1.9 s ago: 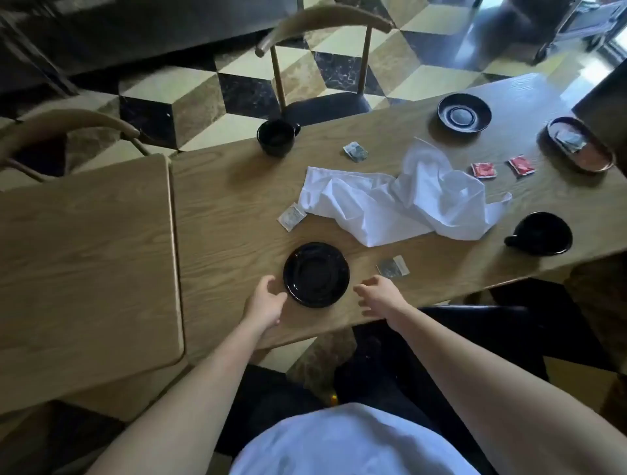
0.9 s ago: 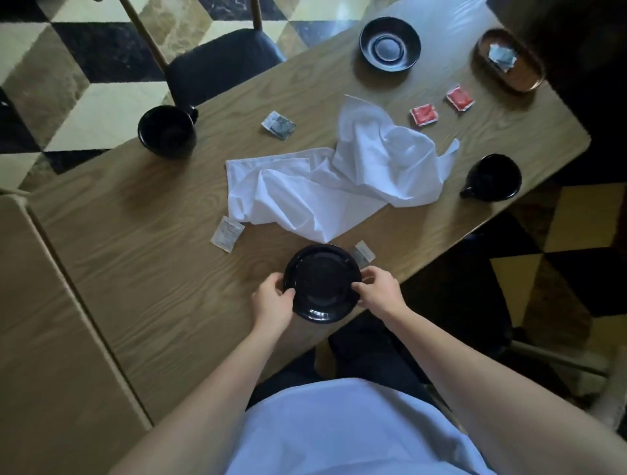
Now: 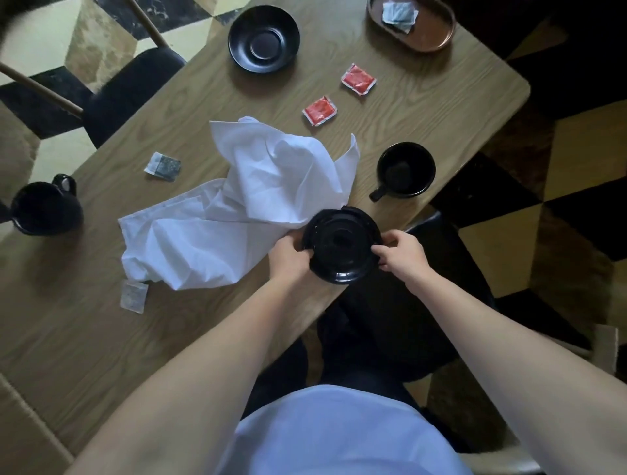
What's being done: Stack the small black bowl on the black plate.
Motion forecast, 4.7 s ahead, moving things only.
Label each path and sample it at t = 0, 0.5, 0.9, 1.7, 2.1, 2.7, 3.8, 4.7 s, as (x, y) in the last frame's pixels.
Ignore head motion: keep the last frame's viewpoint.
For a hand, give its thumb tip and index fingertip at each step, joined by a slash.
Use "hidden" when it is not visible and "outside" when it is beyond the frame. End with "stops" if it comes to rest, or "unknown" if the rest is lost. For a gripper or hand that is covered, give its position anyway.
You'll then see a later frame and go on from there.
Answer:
matte black plate: (264, 39) (264, 39) (264, 39) (264, 39) (247, 47) (159, 116) (169, 105) (169, 105)
white cloth napkin: (284, 173) (284, 173) (278, 162) stops
left hand: (311, 252)/(309, 243) (298, 241)/(293, 243) (289, 218)/(282, 197) (226, 66)/(221, 66) (222, 81)/(221, 67) (144, 143)/(133, 142) (177, 117)/(172, 113) (386, 192)/(370, 186)
right hand: (374, 246)/(378, 235) (377, 238)/(389, 229) (317, 193)/(316, 190) (299, 38)/(306, 40) (284, 57)/(279, 42) (196, 111)/(186, 99) (244, 83)/(241, 70) (419, 170)/(421, 158)

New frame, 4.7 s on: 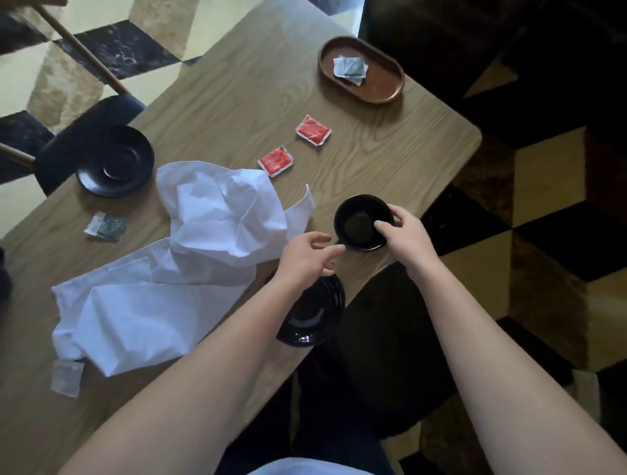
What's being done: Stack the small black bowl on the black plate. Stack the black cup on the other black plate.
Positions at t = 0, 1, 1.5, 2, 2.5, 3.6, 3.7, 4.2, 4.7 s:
small black bowl-like cup: (363, 222) (301, 306) (298, 304) (303, 302) (301, 303) hidden hidden (306, 302) (306, 302)
black cup with handle: (4, 276) (4, 276) (4, 276) (4, 276) (4, 276) outside outside (70, 170) (155, 161)
left hand: (344, 246)/(330, 238) (286, 327)/(286, 331) (278, 321)/(282, 342) (284, 320)/(286, 326) (240, 311)/(245, 319) outside outside (42, 189)/(42, 171) (124, 167)/(134, 153)
right hand: (377, 222)/(380, 207) (324, 305)/(314, 283) (319, 305)/(312, 283) (320, 303)/(319, 288) (311, 282)/(323, 263) outside/(14, 271) outside/(9, 270) (87, 168)/(85, 164) (175, 162)/(176, 159)

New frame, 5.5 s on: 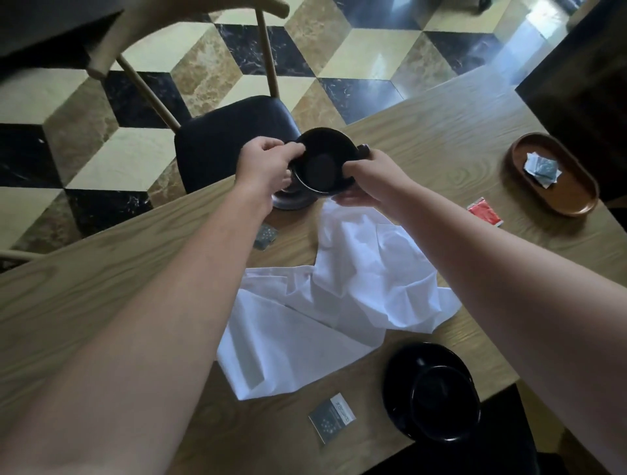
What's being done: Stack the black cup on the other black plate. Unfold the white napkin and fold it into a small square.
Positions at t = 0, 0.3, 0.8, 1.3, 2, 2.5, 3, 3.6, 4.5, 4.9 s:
black cup with handle: (324, 161) (298, 157) (289, 167) (291, 168) (290, 165) (290, 168) stops
white cloth napkin: (382, 269) (382, 269) (382, 269) (382, 269) (382, 269) (382, 269) (382, 269) (410, 267) outside hidden
left hand: (302, 149)/(292, 149) (275, 171)/(269, 162) (268, 179)/(263, 170) (273, 176)/(268, 172) (268, 172)/(266, 164) (263, 168)/(255, 161) (333, 306)/(333, 301) (377, 255)/(380, 266) unknown
right hand: (347, 177)/(339, 170) (314, 168)/(320, 163) (307, 177)/(309, 173) (307, 178)/(310, 173) (306, 178)/(305, 185) (308, 176)/(308, 186) (407, 314)/(405, 304) (443, 301)/(442, 306) unknown

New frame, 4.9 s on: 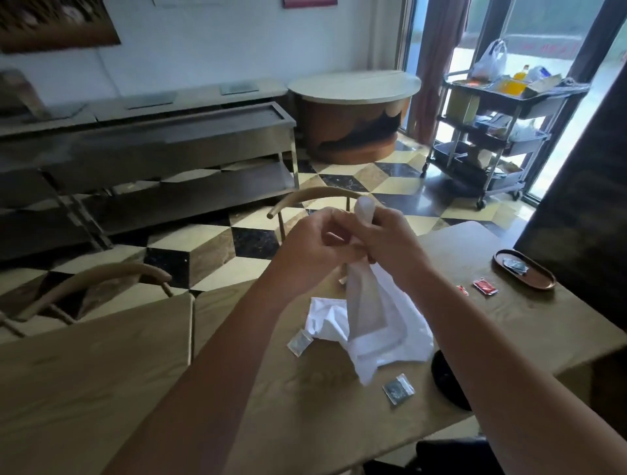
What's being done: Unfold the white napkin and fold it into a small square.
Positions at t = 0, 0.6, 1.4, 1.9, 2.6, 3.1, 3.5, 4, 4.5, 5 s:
white cloth napkin: (372, 304) (234, 292) (207, 304) (189, 280) (231, 405) (218, 382) (228, 369) (231, 369) (232, 370) (228, 365)
left hand: (364, 253)/(360, 231) (209, 215)/(210, 218) (120, 260)/(131, 262) (134, 301)/(119, 295) outside (136, 423)/(140, 422) (148, 373)/(150, 380) (153, 367)/(153, 368) (154, 369)/(152, 368) (212, 395)/(214, 400)
right hand: (336, 209)/(346, 236) (228, 223)/(240, 226) (260, 232)/(263, 236) (267, 268)/(263, 267) (318, 458)/(317, 463) (292, 365)/(291, 362) (283, 321)/(284, 320) (287, 319)/(286, 317) (285, 316)/(285, 317) (221, 402)/(218, 406)

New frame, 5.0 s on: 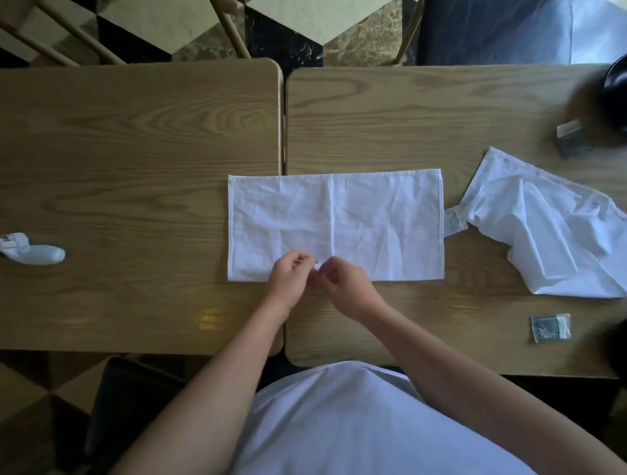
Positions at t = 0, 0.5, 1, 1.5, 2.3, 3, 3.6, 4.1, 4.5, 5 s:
white cloth napkin: (335, 226) (336, 225) (331, 226) (294, 225) (276, 219) (272, 221) (272, 227) (280, 226) (345, 253) (358, 311)
left hand: (313, 262)/(315, 268) (260, 251)/(272, 267) (287, 260)/(290, 242) (303, 245)/(309, 239) (244, 237)/(241, 246) (302, 270)/(300, 265) (320, 274)/(299, 267) (316, 266)/(323, 278) (304, 296)/(297, 298) (302, 337)/(295, 329)
right hand: (325, 277)/(320, 276) (401, 280)/(394, 277) (421, 259)/(433, 270) (329, 247)/(339, 251) (233, 274)/(240, 258) (310, 268)/(307, 267) (315, 182)/(318, 170) (330, 189)/(329, 191) (403, 290)/(405, 290) (403, 361)/(405, 362)

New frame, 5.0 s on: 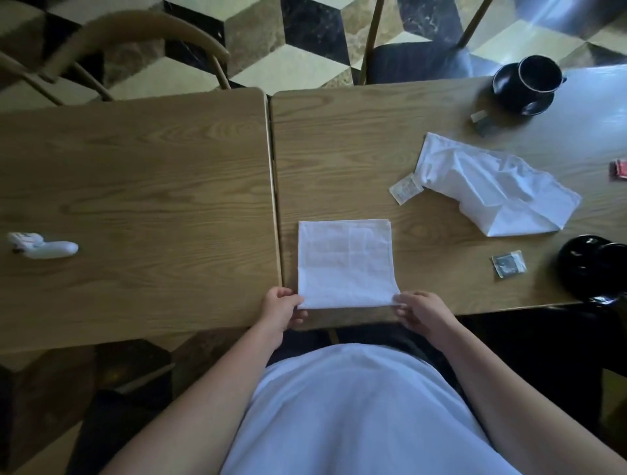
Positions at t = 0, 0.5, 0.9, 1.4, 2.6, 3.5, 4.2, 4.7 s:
white cloth napkin: (347, 264) (350, 243) (346, 239) (346, 235) (344, 241) (354, 251) (349, 236) (349, 236)
left hand: (301, 298)/(293, 294) (308, 235)/(305, 246) (303, 231)/(299, 231) (336, 271)/(336, 258) (340, 253)/(343, 256) (333, 272)/(344, 271) (334, 240)/(326, 247) (331, 231)/(325, 236)
right hand: (392, 301)/(394, 301) (389, 237)/(388, 239) (386, 223)/(385, 225) (347, 268)/(342, 264) (363, 237)/(370, 232) (379, 263)/(366, 265) (366, 241)/(374, 247) (367, 230)/(371, 238)

